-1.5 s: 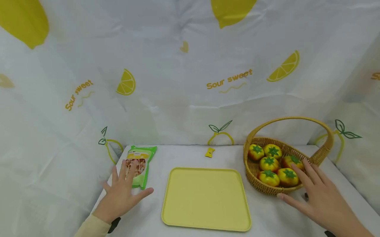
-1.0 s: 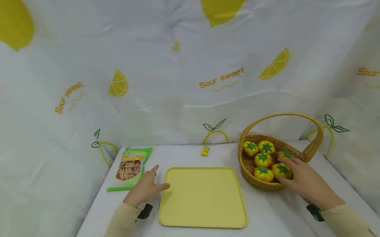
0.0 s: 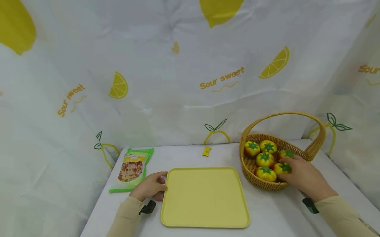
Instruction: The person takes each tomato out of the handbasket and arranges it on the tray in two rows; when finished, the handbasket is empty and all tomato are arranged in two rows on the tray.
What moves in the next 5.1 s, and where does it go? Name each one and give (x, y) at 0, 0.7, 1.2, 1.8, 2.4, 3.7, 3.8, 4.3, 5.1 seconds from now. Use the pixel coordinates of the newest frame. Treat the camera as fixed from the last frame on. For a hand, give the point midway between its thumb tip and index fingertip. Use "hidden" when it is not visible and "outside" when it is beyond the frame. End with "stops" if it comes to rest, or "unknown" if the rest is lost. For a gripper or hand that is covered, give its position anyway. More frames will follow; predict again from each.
yellow-red tomato: (283, 170) (257, 162) (214, 168) (184, 176) (180, 178) (176, 179) stops
right hand: (286, 170) (255, 163) (215, 168) (184, 176) (181, 178) (181, 179) (186, 177) (239, 166) (267, 170)

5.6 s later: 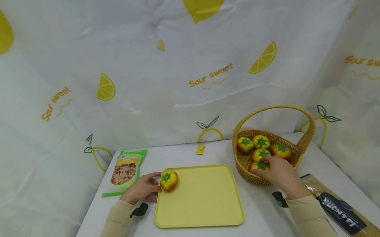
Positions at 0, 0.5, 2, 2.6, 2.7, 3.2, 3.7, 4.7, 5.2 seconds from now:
yellow-red tomato: (259, 169) (259, 168) (216, 162) (196, 175) (195, 175) (193, 177) stops
right hand: (261, 167) (261, 167) (217, 161) (196, 174) (196, 175) (194, 178) (193, 180) (193, 178) (196, 175)

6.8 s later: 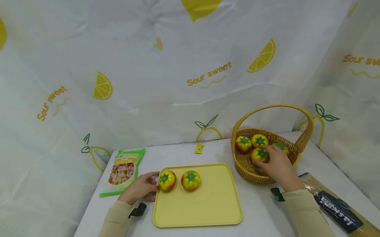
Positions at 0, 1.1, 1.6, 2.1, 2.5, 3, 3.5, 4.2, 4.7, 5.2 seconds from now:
yellow-red tomato: (259, 155) (259, 156) (257, 153) (240, 155) (224, 167) (218, 174) (216, 176) stops
right hand: (262, 155) (262, 156) (260, 153) (243, 157) (226, 168) (220, 176) (218, 178) (218, 179) (220, 176) (268, 158)

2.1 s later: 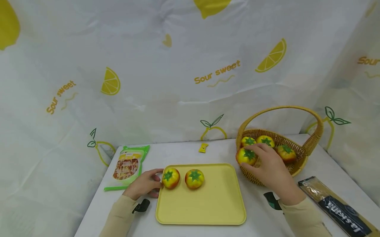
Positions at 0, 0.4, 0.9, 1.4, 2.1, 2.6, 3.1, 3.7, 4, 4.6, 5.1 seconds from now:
yellow-red tomato: (246, 156) (229, 167) (222, 174) (220, 176) stops
right hand: (248, 158) (231, 169) (224, 176) (222, 178) (222, 179) (224, 176) (274, 160) (287, 154) (286, 153) stops

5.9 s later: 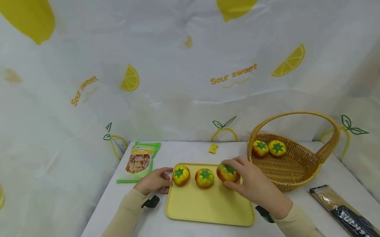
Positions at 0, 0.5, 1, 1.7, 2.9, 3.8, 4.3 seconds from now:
yellow-red tomato: (228, 173) (187, 192) (179, 198) stops
right hand: (228, 174) (186, 195) (179, 201) (178, 202) (193, 185) (282, 152) (281, 147)

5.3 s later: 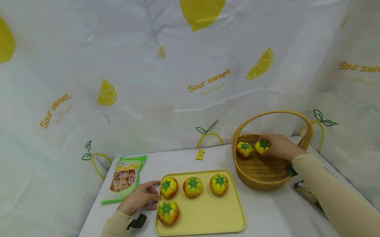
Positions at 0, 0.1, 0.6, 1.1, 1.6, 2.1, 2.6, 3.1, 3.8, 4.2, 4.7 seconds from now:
yellow-red tomato: (263, 147) (264, 148) (256, 159) (228, 179) (201, 200) (195, 208) stops
right hand: (266, 148) (267, 148) (257, 160) (229, 183) (202, 203) (194, 213) (194, 213) (195, 213) (197, 208) (210, 189) (249, 152)

